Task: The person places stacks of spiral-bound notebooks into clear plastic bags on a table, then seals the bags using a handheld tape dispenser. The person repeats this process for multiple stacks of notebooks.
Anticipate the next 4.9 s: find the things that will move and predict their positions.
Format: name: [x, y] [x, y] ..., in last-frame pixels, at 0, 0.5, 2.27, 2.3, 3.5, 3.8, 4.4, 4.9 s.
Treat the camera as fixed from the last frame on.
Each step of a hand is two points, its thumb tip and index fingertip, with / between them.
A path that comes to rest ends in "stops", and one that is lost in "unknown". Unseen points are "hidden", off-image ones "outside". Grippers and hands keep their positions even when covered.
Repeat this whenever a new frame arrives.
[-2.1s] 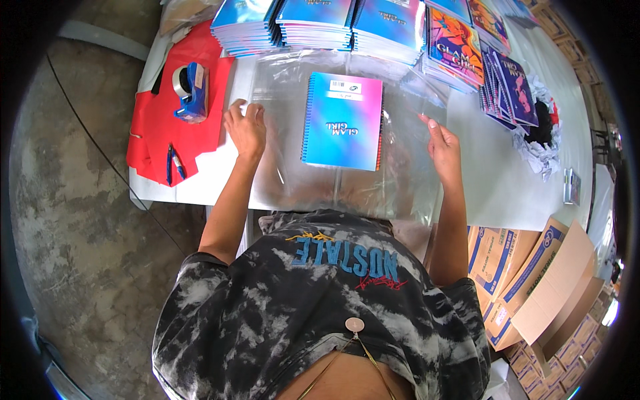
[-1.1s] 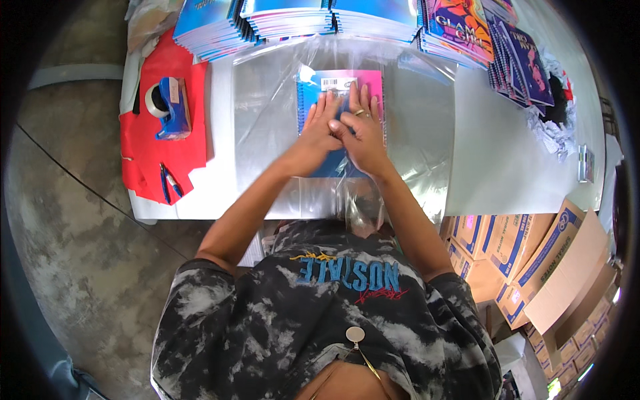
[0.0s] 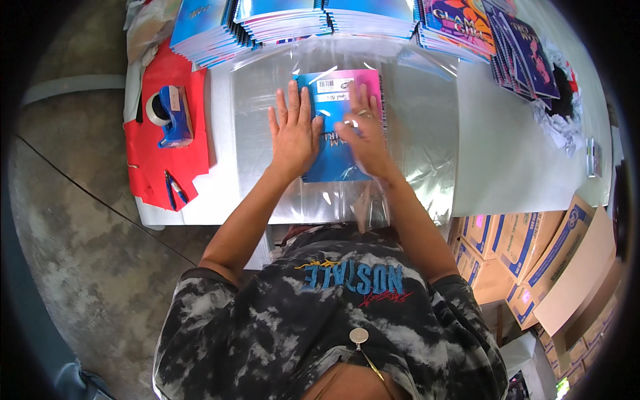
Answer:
blue tape dispenser: [171, 116] [171, 116] [186, 140] [188, 138] [181, 146] stops
left hand: [315, 111]/[303, 84] [361, 188]/[356, 158] [162, 151]/[163, 154] [166, 142]/[166, 145] [154, 183]/[167, 181] [346, 120]/[331, 116] [335, 112]/[323, 118] [317, 122]/[286, 84]
right hand: [333, 128]/[339, 131] [336, 127]/[347, 131] [340, 135]/[327, 73] [340, 134]/[327, 73] [345, 138]/[330, 77] [337, 141]/[326, 74] stops

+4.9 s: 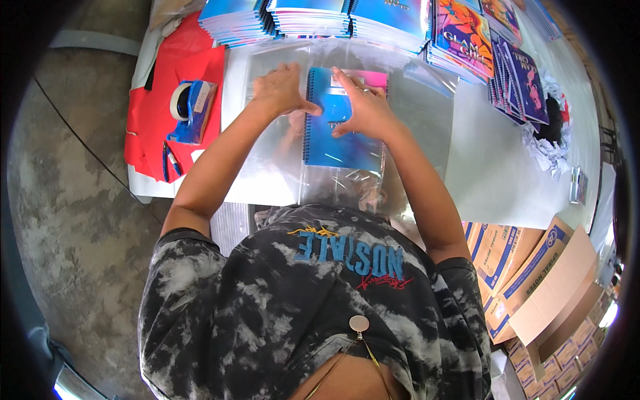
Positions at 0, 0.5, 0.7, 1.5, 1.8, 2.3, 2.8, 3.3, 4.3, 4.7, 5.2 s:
stack of spiral notebooks: [346, 119] [346, 119] [346, 119] [346, 119] [356, 117] [353, 93] [348, 92] [348, 94] [352, 99] [341, 97] [334, 100]
clear plastic wrap: [345, 132] [348, 129] [348, 129] [349, 130] [356, 129] [353, 104] [349, 98] [346, 101] [350, 100] [342, 101] [339, 101]
blue tape dispenser: [192, 111] [192, 111] [195, 109] [192, 114] [192, 114] [192, 114] [192, 114] [192, 114] [192, 114] [192, 114] [207, 96]
left hand: [325, 113]/[303, 74] [182, 104]/[172, 96] [180, 118]/[186, 113] [172, 151]/[179, 145] [166, 123]/[154, 119] [310, 83]/[295, 55] [213, 38]/[231, 16] [311, 95]/[312, 77] [339, 88]/[360, 65] [183, 131]/[154, 113] [209, 111]/[207, 109]
right hand: [339, 135]/[338, 70] [346, 133]/[345, 66] [347, 132]/[346, 65] [348, 131]/[347, 65] [372, 98]/[399, 69] [388, 105]/[411, 72] [385, 95]/[425, 75] [343, 74]/[351, 43] [361, 94]/[370, 70] [362, 100]/[359, 105] [375, 95]/[375, 101]

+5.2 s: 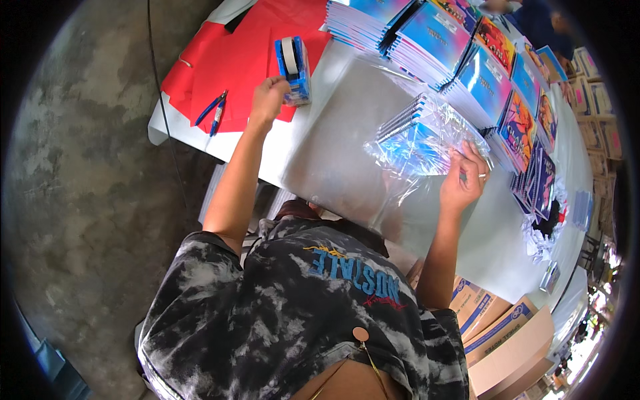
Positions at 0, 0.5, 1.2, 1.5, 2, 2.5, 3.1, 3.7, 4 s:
blue tape dispenser: [293, 70] [291, 79] [291, 79] [286, 95] stops
left hand: [290, 85]/[284, 82] [268, 102]/[269, 104] [263, 132]/[277, 125] [255, 129]/[258, 131] [242, 136]/[245, 131] [257, 129]/[264, 128] [224, 178]/[224, 180] [227, 169]/[237, 172] [224, 168]/[222, 170]
right hand: [454, 151]/[454, 156] [441, 147]/[444, 153] [443, 146]/[444, 152] [444, 144]/[445, 150] [444, 144]/[445, 148] [445, 144]/[447, 149] stops

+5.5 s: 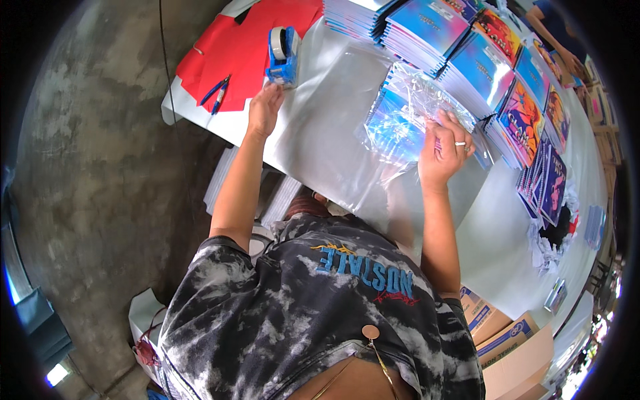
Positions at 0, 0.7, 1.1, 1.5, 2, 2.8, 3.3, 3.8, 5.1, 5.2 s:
stack of spiral notebooks: [415, 118] [409, 116] [412, 114] [422, 127] [451, 135] [451, 135] [416, 121] [425, 121] [423, 126] [420, 123]
clear plastic wrap: [415, 120] [411, 119] [415, 118] [424, 132] [461, 136] [461, 136] [423, 122] [433, 120] [424, 125] [421, 121]
left hand: [272, 85]/[278, 86] [401, 120]/[386, 135] [415, 184]/[411, 190] [402, 125]/[395, 84] outside [310, 37]/[324, 21] [388, 110]/[389, 92] [435, 151]/[438, 109] [267, 62]/[263, 63] [266, 64]/[266, 73]
right hand: [429, 123]/[430, 129] [418, 134]/[448, 100] [399, 106]/[427, 57] [429, 155]/[463, 128] [537, 190]/[529, 175] [568, 176]/[570, 169] [418, 111]/[426, 87] [430, 142]/[441, 120] [434, 142]/[431, 144] [435, 142]/[433, 143]

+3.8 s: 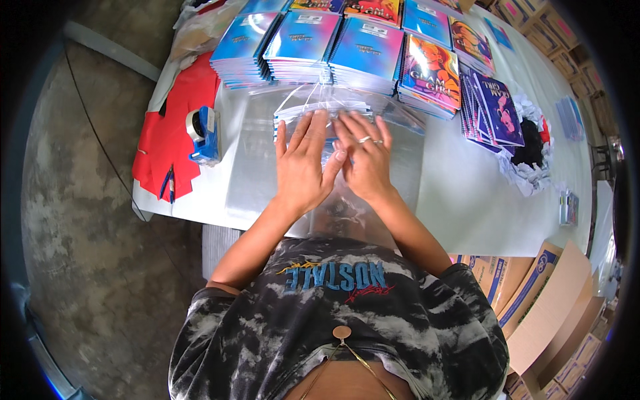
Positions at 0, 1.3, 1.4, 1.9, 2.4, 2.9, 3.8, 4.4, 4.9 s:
stack of spiral notebooks: [325, 130] [334, 134] [332, 132] [338, 130] [337, 132] [365, 205] [503, 222] stops
clear plastic wrap: [325, 126] [332, 132] [329, 131] [336, 128] [337, 132] [365, 205] [503, 222] stops
dark purple spiral notebook: [500, 110] [500, 110] [500, 110] [500, 110] [500, 110] [500, 110] [502, 113] [519, 110] [498, 132]
left hand: [341, 151]/[326, 114] [192, 143]/[191, 144] [195, 144]/[199, 151] [185, 154]/[191, 155] [322, 154]/[316, 171] [316, 153]/[336, 173] [491, 150]/[501, 140] [504, 125]/[512, 126] [410, 87]/[418, 73]
right hand: [340, 145]/[338, 120] [346, 142]/[342, 146] [347, 141]/[343, 144] [351, 138]/[349, 143] [338, 152]/[342, 109] [372, 229]/[361, 199] [512, 208]/[527, 191] [520, 141]/[527, 133] [527, 169]/[525, 167]

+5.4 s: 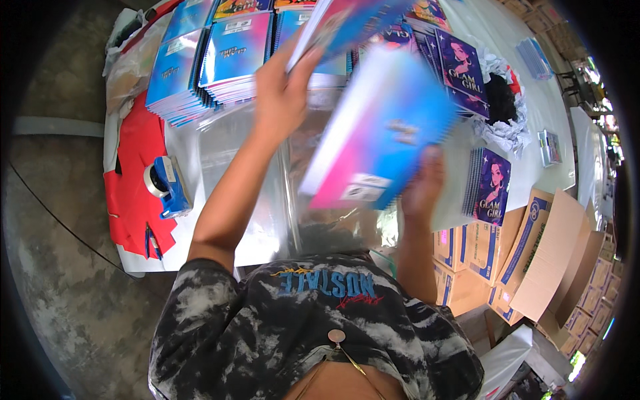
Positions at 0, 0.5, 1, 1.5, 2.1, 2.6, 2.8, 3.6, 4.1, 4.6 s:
dark purple spiral notebook: [385, 135] [303, 124] [303, 124] [303, 124] hidden hidden hidden hidden hidden hidden
orange spiral notebook with ponytail girl: [350, 25] [289, 172] [289, 172] [289, 172] [289, 172] hidden hidden hidden hidden hidden
spiral notebook with green and yellow front: [295, 35] [314, 42] [292, 50] [318, 137] stops
spiral notebook with purple and teal front: [236, 50] [236, 50] [149, 121] [287, 170] [246, 165] [246, 165] [246, 165] [246, 165] [246, 165] hidden
spiral notebook with pink and blue front: [174, 68] [174, 68] [174, 68] [175, 71] [281, 154] [299, 192] stops
blue and pink spiral notebook: [190, 18] [190, 18] [190, 18] [190, 18] [190, 18] [191, 17] [194, 16] outside outside [262, 171]
orange and red spiral notebook: outside outside outside outside outside outside outside outside outside [397, 128]
spiral notebook with violet starry front: outside outside outside outside outside outside outside outside outside [338, 154]
spiral notebook with multicolored front: [243, 6] [243, 6] [243, 6] [243, 6] [243, 6] [243, 6] [243, 6] [243, 6] outside [286, 211]
left hand: [327, 71]/[328, 45] [264, 106]/[251, 69] [109, 147]/[111, 130] [237, 97]/[216, 69] [257, 181]/[254, 188] [186, 23]/[165, 23] [193, 22]/[162, 19] outside outside [243, 197]/[239, 200]
right hand: [427, 148]/[418, 139] [293, 44]/[318, 33] [332, 70]/[327, 46] [329, 188]/[336, 167] [345, 137]/[344, 121] outside [274, 8]/outside [343, 1]/outside [441, 7]/outside [385, 184]/[402, 140]

